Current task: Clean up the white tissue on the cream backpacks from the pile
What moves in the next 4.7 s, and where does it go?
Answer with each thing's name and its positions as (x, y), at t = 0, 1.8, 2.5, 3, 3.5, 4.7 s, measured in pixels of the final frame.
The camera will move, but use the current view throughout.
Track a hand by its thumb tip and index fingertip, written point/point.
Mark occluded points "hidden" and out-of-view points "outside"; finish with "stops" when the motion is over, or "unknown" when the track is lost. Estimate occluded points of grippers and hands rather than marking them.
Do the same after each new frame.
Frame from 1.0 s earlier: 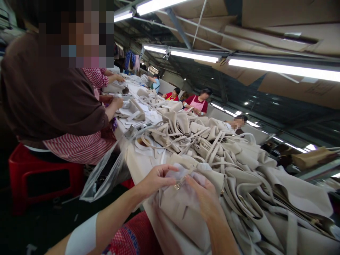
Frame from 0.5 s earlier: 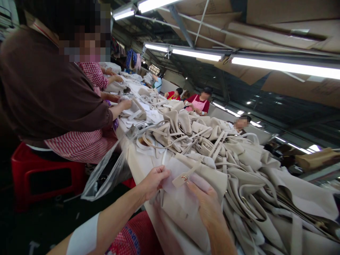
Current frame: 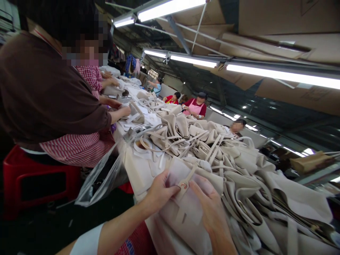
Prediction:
cream backpack: (190, 200) (190, 209) (188, 190) (185, 184) (187, 191) (193, 200)
white tissue sheet: (178, 177) (194, 201) (208, 207) (197, 202) (210, 209) (187, 200)
left hand: (181, 190)/(178, 181) (196, 190)/(193, 190) (206, 197)/(200, 194) (203, 184)/(200, 188) unknown
right hand: (190, 182)/(191, 176) (213, 208)/(206, 199) (199, 212)/(196, 204) (197, 213)/(192, 210) (197, 218)/(196, 213) (201, 205)/(198, 195)

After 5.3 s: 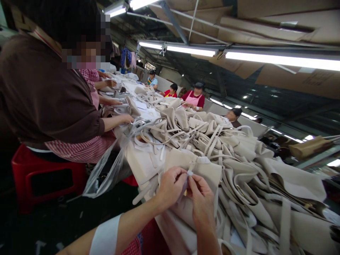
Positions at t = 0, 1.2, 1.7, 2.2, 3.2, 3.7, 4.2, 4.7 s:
white tissue sheet: (189, 176) (184, 184) (185, 186) (186, 179) (184, 178) (183, 180) (175, 190) (181, 179)
left hand: (186, 176)/(190, 179) (190, 178)/(185, 177) (191, 179)/(186, 178) (184, 179)/(188, 182) (182, 184)/(185, 190) (182, 182)/(186, 184) (181, 182)/(180, 183) (181, 180)/(178, 183)
right hand: (188, 177)/(188, 177) outside unknown

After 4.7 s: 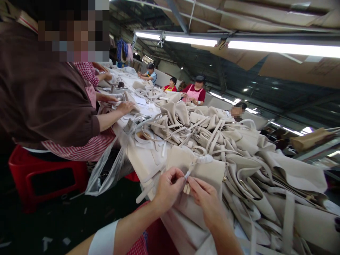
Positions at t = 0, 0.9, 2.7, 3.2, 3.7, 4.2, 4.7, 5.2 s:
cream backpack: (194, 188) (195, 189) hidden (247, 122) stops
white tissue sheet: (186, 177) (182, 193) hidden hidden hidden hidden hidden hidden
cream backpack: hidden hidden hidden (249, 169) (249, 169) (258, 191) (206, 183) (206, 183)
right hand: (189, 179)/(188, 185) (201, 175)/(185, 180) unknown

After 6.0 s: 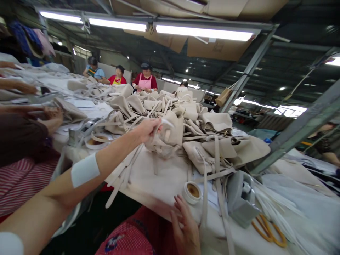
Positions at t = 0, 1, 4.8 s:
cream backpack: (166, 135) outside outside
left hand: (164, 119)/(161, 125) (158, 202)/(157, 186) (178, 231)/(183, 230)
right hand: (174, 212)/(175, 198) (159, 215)/(157, 207) (183, 254)/(185, 229)

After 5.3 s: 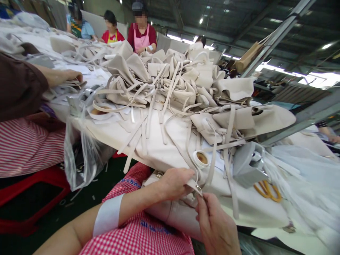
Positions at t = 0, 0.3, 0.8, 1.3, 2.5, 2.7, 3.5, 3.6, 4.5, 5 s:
cream backpack: (175, 207) (167, 200) (168, 198) (176, 199) (178, 210) (179, 209) (179, 203) (179, 202) (177, 206) (180, 205)
left hand: (190, 184)/(193, 182) (180, 176)/(187, 175) (185, 169)/(186, 170) (186, 203)/(195, 203) (185, 204)/(187, 195) (187, 200)/(187, 192) (185, 195)/(183, 195) (185, 195)/(183, 194) (192, 194)/(184, 188) (186, 194)/(186, 199)
right hand: (195, 198)/(192, 204) (184, 193)/(178, 208) (182, 181)/(181, 183) (187, 200)/(179, 196) (189, 203)/(186, 186) (193, 201)/(188, 183) (193, 198)/(192, 183) (193, 198)/(193, 184) (188, 197)/(187, 185) (187, 192)/(189, 183)

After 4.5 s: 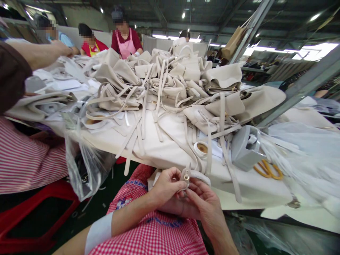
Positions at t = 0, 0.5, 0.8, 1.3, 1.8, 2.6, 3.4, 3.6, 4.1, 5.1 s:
cream backpack: (178, 198) (181, 198) (180, 196) (176, 198) (182, 203) (180, 201) (181, 200) (184, 198) (198, 214) (169, 106)
left hand: (190, 185)/(182, 181) (185, 186)/(186, 191) (190, 186)/(188, 187) (190, 190)/(189, 192) (206, 203)/(205, 201) (211, 216)/(210, 206) (203, 189)/(202, 192) (196, 179)/(195, 183) unknown
right hand: (186, 188)/(186, 178) (185, 184)/(187, 176) (188, 187)/(184, 180) (193, 202)/(196, 178) (211, 213)/(214, 184) (204, 235)/(186, 234) (174, 233)/(170, 237) unknown

